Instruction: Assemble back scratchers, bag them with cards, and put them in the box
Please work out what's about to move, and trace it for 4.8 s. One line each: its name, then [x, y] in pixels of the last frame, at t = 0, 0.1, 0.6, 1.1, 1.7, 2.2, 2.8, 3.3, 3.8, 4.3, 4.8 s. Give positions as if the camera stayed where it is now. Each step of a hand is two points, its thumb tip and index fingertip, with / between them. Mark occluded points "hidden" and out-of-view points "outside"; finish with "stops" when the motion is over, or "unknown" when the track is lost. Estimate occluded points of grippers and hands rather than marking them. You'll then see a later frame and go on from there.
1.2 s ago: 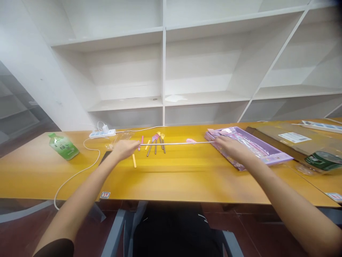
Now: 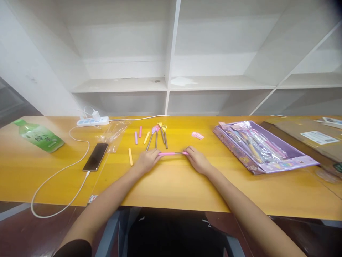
pink telescopic back scratcher: [174, 153] [173, 152] [176, 157] [177, 160] [178, 159] [178, 158] [187, 153] [204, 162] [198, 161] stops
clear plastic bag: hidden hidden hidden [109, 137] [111, 140] [109, 140] [132, 145] [170, 151] [158, 162] [156, 168] [154, 167]
left hand: [162, 156]/[160, 155] [159, 152]/[158, 151] [162, 160]/[158, 162] [120, 134]/[117, 130] [111, 137]/[112, 134] [106, 142]/[107, 139] [157, 153]/[159, 151] [175, 162]/[181, 156] [181, 170]/[178, 163] [180, 169]/[181, 160] [178, 169]/[184, 162]
right hand: [185, 153]/[183, 155] [185, 153]/[183, 155] [186, 154]/[186, 155] [186, 156]/[187, 157] [186, 155]/[187, 156] [186, 155]/[186, 156] [197, 145]/[197, 145] [197, 143]/[197, 145] [189, 156]/[184, 160] [189, 158]/[189, 160] [190, 158]/[189, 161]

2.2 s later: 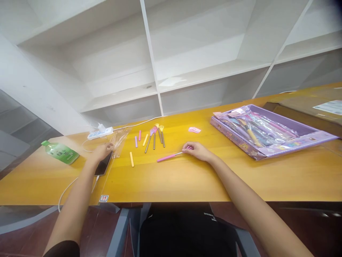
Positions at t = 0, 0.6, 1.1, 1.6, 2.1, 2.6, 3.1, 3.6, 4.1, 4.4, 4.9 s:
pink telescopic back scratcher: [175, 155] [182, 149] [200, 155] [192, 155] stops
clear plastic bag: [114, 148] [128, 148] [166, 149] [157, 161] [156, 167] [154, 166] [154, 165] [153, 165] [153, 165] [153, 165] [153, 161]
left hand: [111, 150]/[112, 147] [151, 152]/[154, 151] [172, 159]/[177, 152] [178, 165]/[176, 159] [178, 165]/[178, 156] [176, 165]/[181, 157] [176, 164]/[181, 158] [174, 163]/[177, 156] [176, 163]/[176, 156] [177, 162]/[177, 157] [178, 162]/[177, 154]
right hand: [181, 150]/[184, 151] [190, 139]/[192, 140] [190, 138]/[192, 140] [182, 151]/[181, 156] [183, 153]/[185, 155] [183, 153]/[185, 156] [184, 153]/[185, 157] [186, 156]/[190, 162] [187, 156]/[190, 157] stops

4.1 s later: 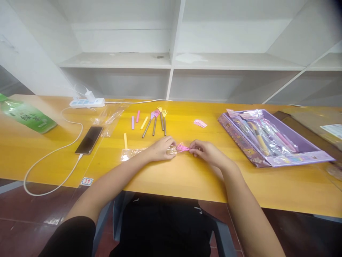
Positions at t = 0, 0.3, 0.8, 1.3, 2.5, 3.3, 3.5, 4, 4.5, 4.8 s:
clear plastic bag: [148, 152] [148, 152] [149, 148] [150, 147] [151, 148] [151, 146] stops

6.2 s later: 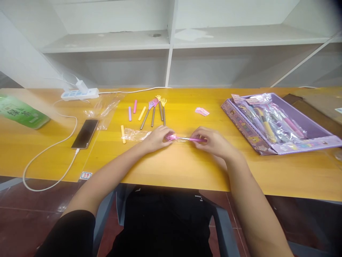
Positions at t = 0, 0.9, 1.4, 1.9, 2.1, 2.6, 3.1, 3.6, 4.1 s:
pink telescopic back scratcher: [188, 139] [187, 139] [187, 143] [183, 145] [181, 143] [181, 142] [173, 136] [169, 135] [168, 137]
left hand: [173, 142]/[174, 135] [170, 143]/[170, 134] [175, 148]/[173, 142] [170, 140]/[167, 143] [171, 142]/[169, 140] [172, 138]/[171, 140] [167, 132]/[166, 134] [171, 133]/[171, 135] [171, 133]/[170, 135]
right hand: [195, 142]/[191, 141] [194, 142]/[191, 141] [189, 145]/[188, 145] [187, 148]/[187, 147] [186, 147]/[186, 147] [184, 143]/[184, 144] [191, 140]/[191, 138] [184, 137]/[184, 136] [187, 136]/[185, 137]

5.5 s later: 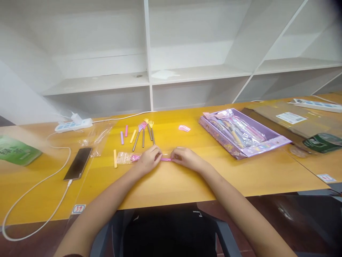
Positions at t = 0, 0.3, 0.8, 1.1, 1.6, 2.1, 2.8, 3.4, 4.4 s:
pink telescopic back scratcher: [155, 159] [150, 160] [151, 159] [152, 158] [153, 158] [154, 158] [153, 157] [153, 157] [153, 144]
clear plastic bag: [146, 158] [145, 160] [149, 159] [150, 159] [150, 158] [151, 156] [150, 155] [150, 154] [152, 142]
left hand: [162, 155]/[162, 157] [165, 157]/[165, 158] [161, 160]/[156, 159] [161, 159]/[157, 159] [160, 161]/[159, 157] [166, 167]/[164, 157] [167, 166]/[164, 173] [167, 164]/[165, 168] [169, 164]/[166, 163]
right hand: [173, 159]/[172, 160] [168, 157]/[172, 157] [173, 149]/[176, 152] [171, 150]/[174, 153] [172, 154]/[168, 148] [174, 161]/[175, 161] [167, 161]/[167, 158] [168, 161]/[171, 163] [167, 159]/[168, 162]

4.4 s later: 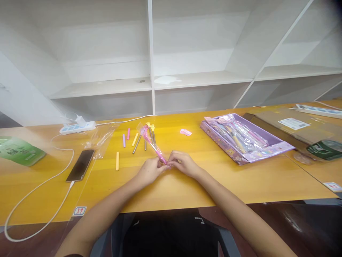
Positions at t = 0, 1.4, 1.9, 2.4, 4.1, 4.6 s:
pink telescopic back scratcher: [155, 147] [169, 175] [169, 176] [168, 176] [168, 179] [170, 181]
clear plastic bag: [154, 146] [168, 171] [168, 172] [167, 172] [167, 176] [170, 178]
left hand: [171, 167]/[167, 166] [157, 149]/[158, 142] [156, 148]/[157, 142] [154, 146]/[156, 143] [155, 148]/[152, 143] [151, 144]/[156, 144]
right hand: [168, 163]/[169, 166] [166, 173]/[166, 172] [165, 174]/[166, 174] [165, 175]/[165, 174] [184, 133]/[189, 132] [187, 129]/[190, 133]

